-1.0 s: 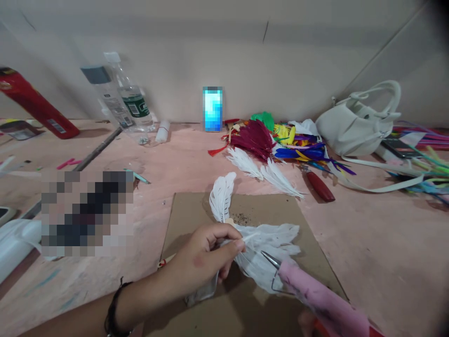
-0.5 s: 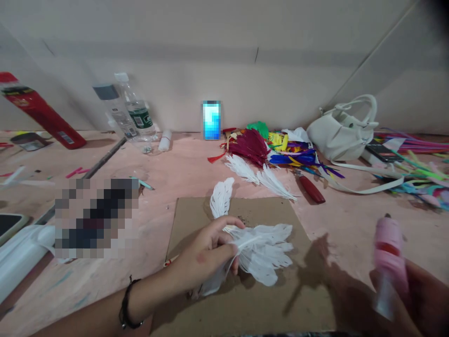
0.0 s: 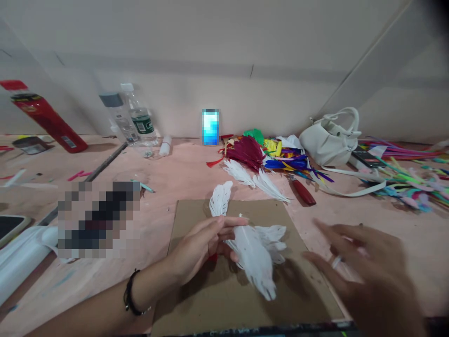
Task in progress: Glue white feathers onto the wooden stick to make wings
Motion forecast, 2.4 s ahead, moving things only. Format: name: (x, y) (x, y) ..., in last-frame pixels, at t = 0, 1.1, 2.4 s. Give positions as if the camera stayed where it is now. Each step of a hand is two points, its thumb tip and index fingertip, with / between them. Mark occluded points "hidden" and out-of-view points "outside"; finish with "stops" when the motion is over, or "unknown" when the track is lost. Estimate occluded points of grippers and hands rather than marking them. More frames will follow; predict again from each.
white feather wings on wooden stick: (247, 243) (248, 234) (250, 250)
single white feather: hidden (262, 185) (247, 198)
left hand: (229, 218)/(249, 225) (224, 227)/(223, 228) (234, 233)/(220, 250)
right hand: (301, 250)/(297, 229) (251, 187)/(255, 189) (239, 201)/(243, 202)

